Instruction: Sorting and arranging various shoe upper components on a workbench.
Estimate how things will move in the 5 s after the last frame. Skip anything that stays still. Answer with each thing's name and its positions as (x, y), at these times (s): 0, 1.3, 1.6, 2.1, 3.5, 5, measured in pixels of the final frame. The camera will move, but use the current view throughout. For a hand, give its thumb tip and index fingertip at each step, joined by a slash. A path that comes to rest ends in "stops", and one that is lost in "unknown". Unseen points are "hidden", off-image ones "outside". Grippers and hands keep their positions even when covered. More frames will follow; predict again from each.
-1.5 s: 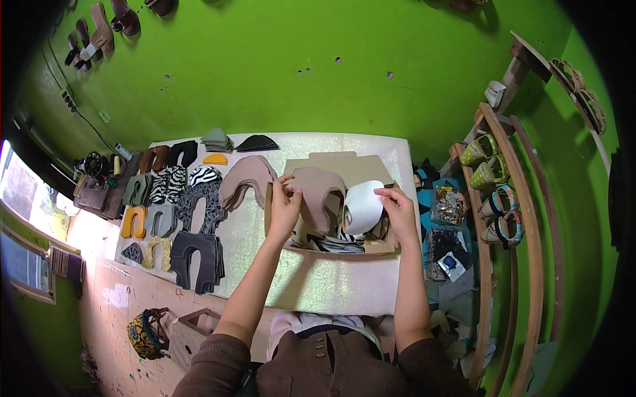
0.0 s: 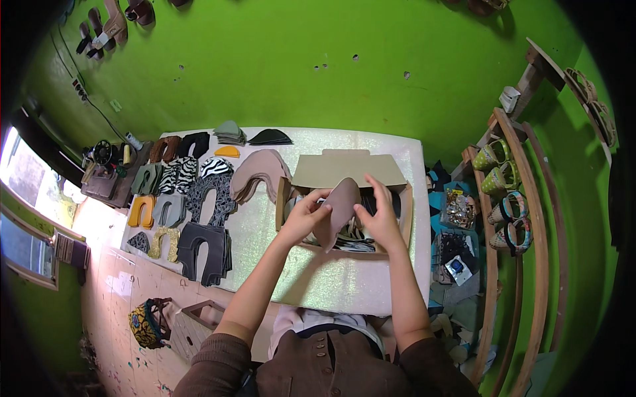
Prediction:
dusty pink U-shaped shoe upper: (340, 203) (268, 177) (251, 164) (257, 151) (255, 161) (262, 163)
left hand: (330, 206)/(334, 191) (244, 197)/(255, 188) (232, 184)/(241, 179) (239, 162)/(248, 156) (252, 195)/(249, 182) (310, 224)/(319, 209)
right hand: (359, 206)/(367, 177) (311, 184)/(293, 174) (286, 172)/(276, 163) (282, 160)/(283, 152) (279, 193)/(288, 169) (341, 224)/(344, 209)

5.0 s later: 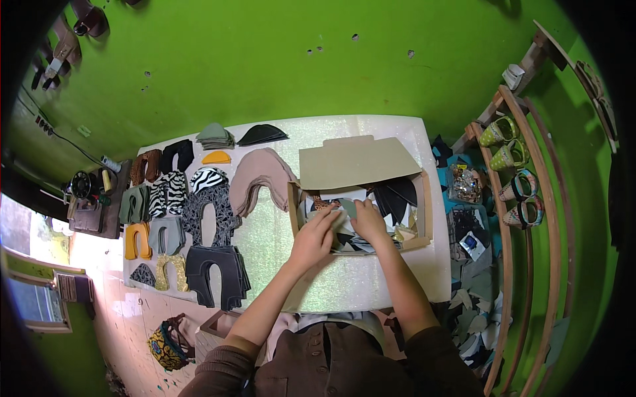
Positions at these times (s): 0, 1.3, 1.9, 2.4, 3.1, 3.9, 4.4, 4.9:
green half-moon toe piece: (348, 207) (325, 216) (319, 213) (311, 212) (311, 214) (321, 220) (311, 224) (246, 211)
green half-moon toe piece: hidden hidden hidden (338, 217) (349, 211) (334, 216) (316, 220) (248, 209)
left hand: (331, 230)/(338, 212) (335, 217)/(340, 215) (299, 204)/(307, 190) (291, 203)/(301, 188) (292, 202)/(304, 187) (306, 204)/(331, 195) (296, 215)/(308, 200) (232, 203)/(246, 191)
right hand: (355, 218)/(357, 202) (339, 224)/(331, 205) (341, 224)/(342, 212) (339, 226)/(340, 220) (354, 205)/(344, 204) (336, 216)/(333, 206) (324, 222)/(320, 204) (262, 215)/(259, 197)

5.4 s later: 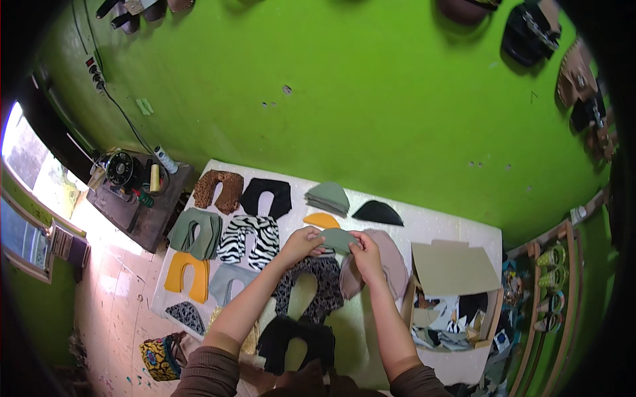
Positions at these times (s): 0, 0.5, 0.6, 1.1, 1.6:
green half-moon toe piece: (337, 240) (331, 191) stops
green half-moon toe piece: (338, 239) (331, 190) stops
left hand: (323, 237)/(324, 236) (315, 189)/(316, 186) (315, 190)/(315, 187) (321, 215)/(321, 206) (404, 277)/(408, 268)
right hand: (348, 244)/(348, 234) (351, 198)/(350, 189) (352, 199)/(350, 191) (349, 229)/(347, 218) (415, 280)/(411, 273)

